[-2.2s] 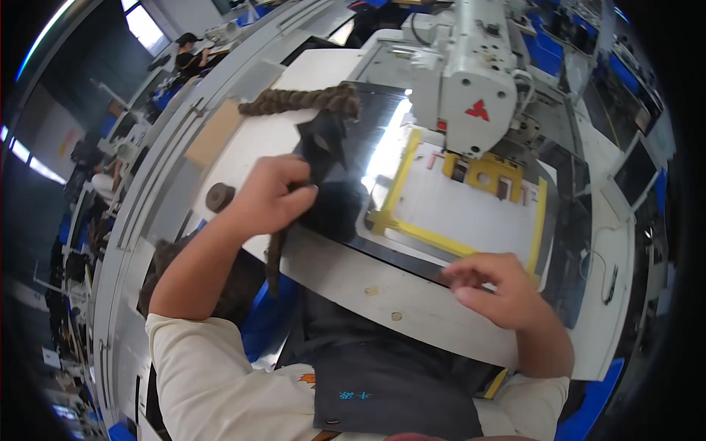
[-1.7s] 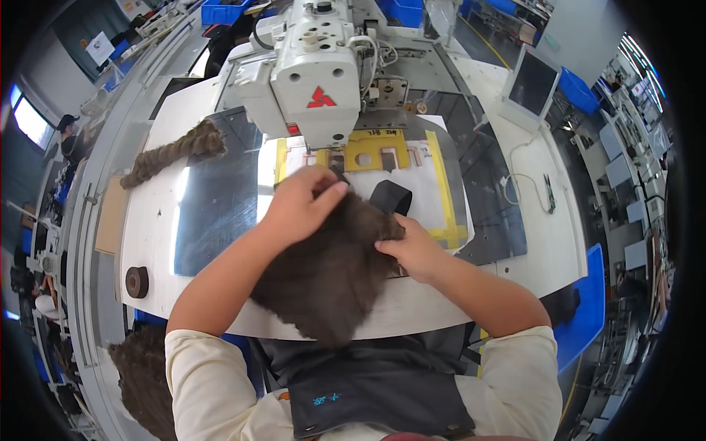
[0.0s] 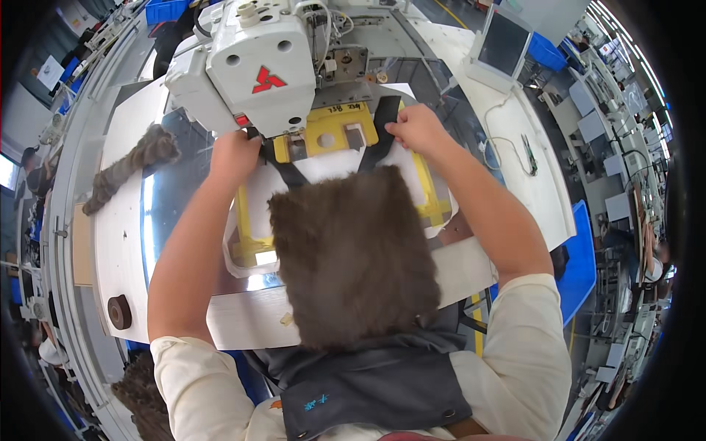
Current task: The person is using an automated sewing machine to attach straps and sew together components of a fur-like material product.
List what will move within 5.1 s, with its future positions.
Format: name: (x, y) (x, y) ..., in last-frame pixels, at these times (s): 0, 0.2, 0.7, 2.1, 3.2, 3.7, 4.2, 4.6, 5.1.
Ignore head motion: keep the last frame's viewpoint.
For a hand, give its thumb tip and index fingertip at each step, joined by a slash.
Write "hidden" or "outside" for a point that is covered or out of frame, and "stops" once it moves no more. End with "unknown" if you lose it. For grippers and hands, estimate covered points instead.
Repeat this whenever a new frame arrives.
brown fur panel with black straps: (353, 256) (353, 242) (353, 249) (356, 255) (360, 247) (358, 234) (349, 230) (347, 220) (347, 215)
left hand: (258, 139)/(249, 144) (255, 130)/(251, 126) (288, 200)/(276, 178) (292, 201)/(302, 165) (301, 195)/(305, 178) (288, 183)/(286, 170) (276, 200)/(275, 175) (278, 173)/(274, 156) (265, 166)/(264, 156)
right hand: (388, 130)/(401, 140) (385, 111)/(388, 111) (397, 178)/(399, 157) (403, 193)/(390, 155) (422, 176)/(425, 163) (398, 186)/(405, 168) (393, 176)/(395, 156) (392, 156)/(392, 138) (387, 148)/(387, 124)

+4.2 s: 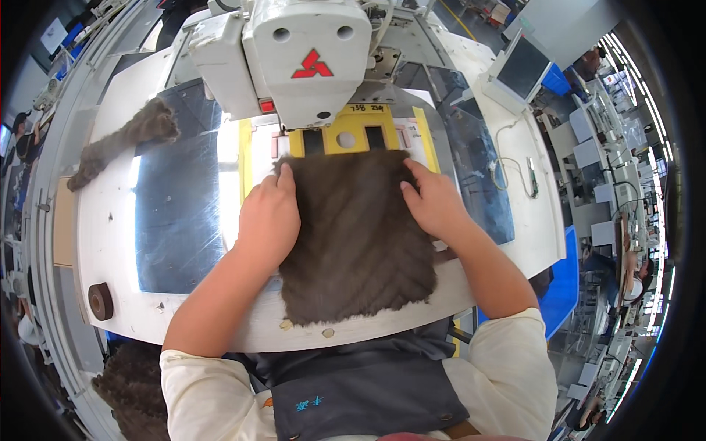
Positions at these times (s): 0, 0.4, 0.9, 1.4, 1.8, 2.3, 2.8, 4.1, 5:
brown fur panel with black straps: (355, 235) (354, 224) (355, 220) (351, 227) (351, 221) (350, 212) (351, 212) (354, 216) (362, 226)
brown fur handle strip: (121, 139) (121, 139) (121, 139) (121, 139) (121, 139) (121, 139) (121, 139) (137, 132) (226, 143)
left hand: (281, 196)/(282, 169) (285, 167)/(283, 148) (272, 158)/(271, 147) (265, 174)/(265, 171) (274, 171)/(271, 169) (280, 191)/(276, 155) (284, 179)/(284, 148) (174, 139)/(172, 122) unknown
right hand: (405, 184)/(408, 164) (406, 164)/(406, 145) (402, 155)/(404, 130) (396, 177)/(395, 154) (401, 171)/(399, 149) (412, 164)/(405, 144) (414, 161)/(406, 141) (402, 160)/(405, 154) (516, 415)/(447, 401)

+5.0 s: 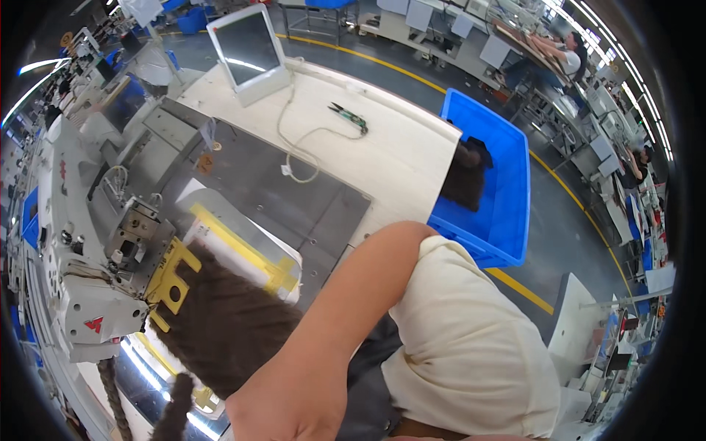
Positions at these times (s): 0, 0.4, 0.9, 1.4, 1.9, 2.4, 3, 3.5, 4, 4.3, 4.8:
brown fur handle strip: (118, 376) (133, 374) (132, 350) (132, 355) (146, 360) (129, 352) (158, 373) (168, 375) (161, 374) (173, 385) (159, 372)
right hand: outside (199, 373)/(151, 331) (213, 300)/(185, 292) (201, 323)/(163, 314) (229, 322)/(219, 309) (206, 298)/(187, 288) (221, 350)/(191, 342) (229, 355)/(221, 345) (216, 356)/(188, 346) (221, 378)/(194, 369) (204, 352)/(188, 343)

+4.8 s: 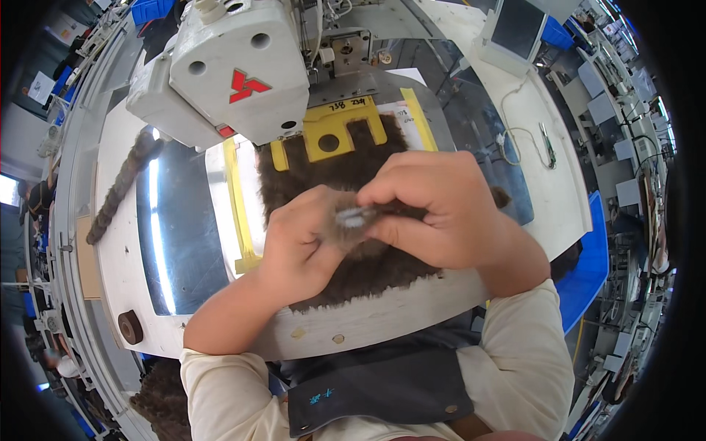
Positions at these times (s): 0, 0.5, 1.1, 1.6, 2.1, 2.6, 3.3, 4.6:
brown fur handle strip: (381, 226) (373, 232) (361, 219) (358, 221) (353, 230) (353, 215) (351, 218) (363, 224)
left hand: (354, 233)/(360, 212) (323, 186)/(311, 166) (280, 196)/(303, 166) (286, 183)/(298, 160) (286, 185)/(293, 172) (293, 183)/(299, 167) (295, 185)/(296, 168) (312, 237)/(322, 174)
right hand: (370, 229)/(369, 207) (328, 161)/(338, 160) (306, 148)/(306, 127) (310, 139)/(314, 127) (312, 134)/(313, 129) (334, 159)/(307, 152) (335, 157)/(317, 154) (344, 149)/(325, 148)

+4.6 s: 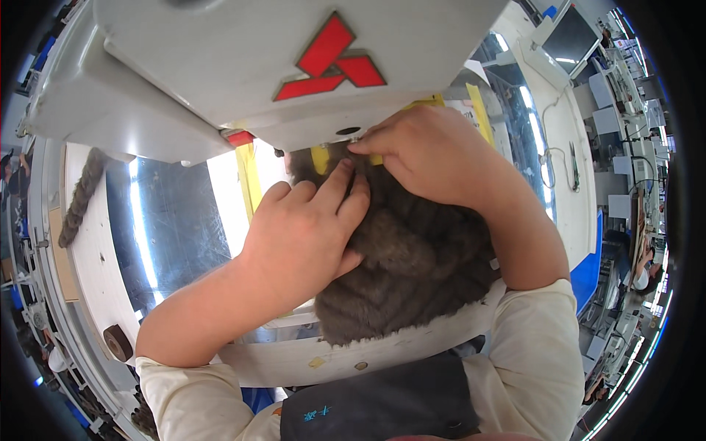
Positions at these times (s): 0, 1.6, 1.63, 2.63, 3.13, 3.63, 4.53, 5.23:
brown fur handle strip: (408, 251) (400, 226) (401, 226) (383, 232) (383, 253) (392, 255) (406, 245) (220, 350)
left hand: (336, 256)/(360, 183) (329, 233)/(328, 152) (327, 232)/(327, 152) (302, 232)/(307, 144) (305, 255)/(314, 168) (320, 258)/(330, 169) (322, 244)/(326, 168) (262, 389)/(205, 370)
right hand: (391, 152)/(362, 145) (373, 122)/(353, 117) (374, 123)/(353, 118) (368, 171)/(338, 159) (377, 196)/(349, 184) (390, 201)/(373, 197) (455, 277)/(465, 254) (432, 372)/(414, 336)

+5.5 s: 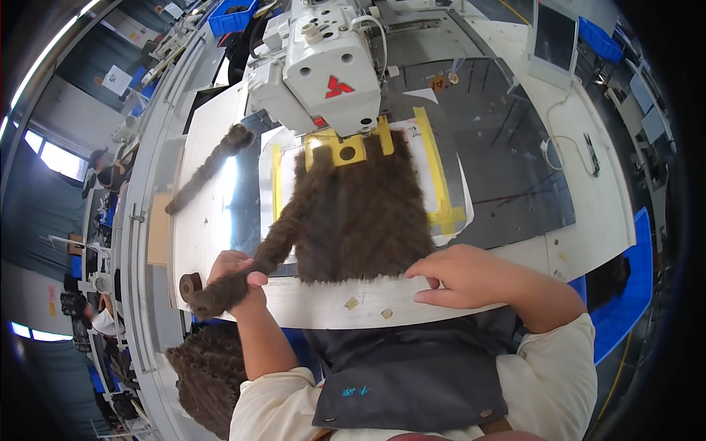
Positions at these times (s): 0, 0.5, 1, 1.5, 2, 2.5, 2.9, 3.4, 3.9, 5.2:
brown fur handle strip: (278, 240) (322, 252) (335, 253) (345, 255) (352, 252) (370, 193) (330, 206) stops
left hand: (269, 281)/(247, 265) (346, 300)/(325, 290) (354, 322)/(355, 322) (374, 329)/(370, 339) (383, 334)/(393, 332) (371, 212)/(372, 189) (378, 223)/(388, 206) (379, 227)/(389, 210) (384, 226)/(388, 219) (384, 233)/(387, 227)
right hand: (419, 302)/(413, 279) (319, 262)/(327, 285) (328, 265)/(348, 280) (354, 314)/(380, 324) (373, 314)/(387, 329) (405, 168)/(408, 188) (412, 217)/(403, 202) (409, 230)/(406, 215) stops

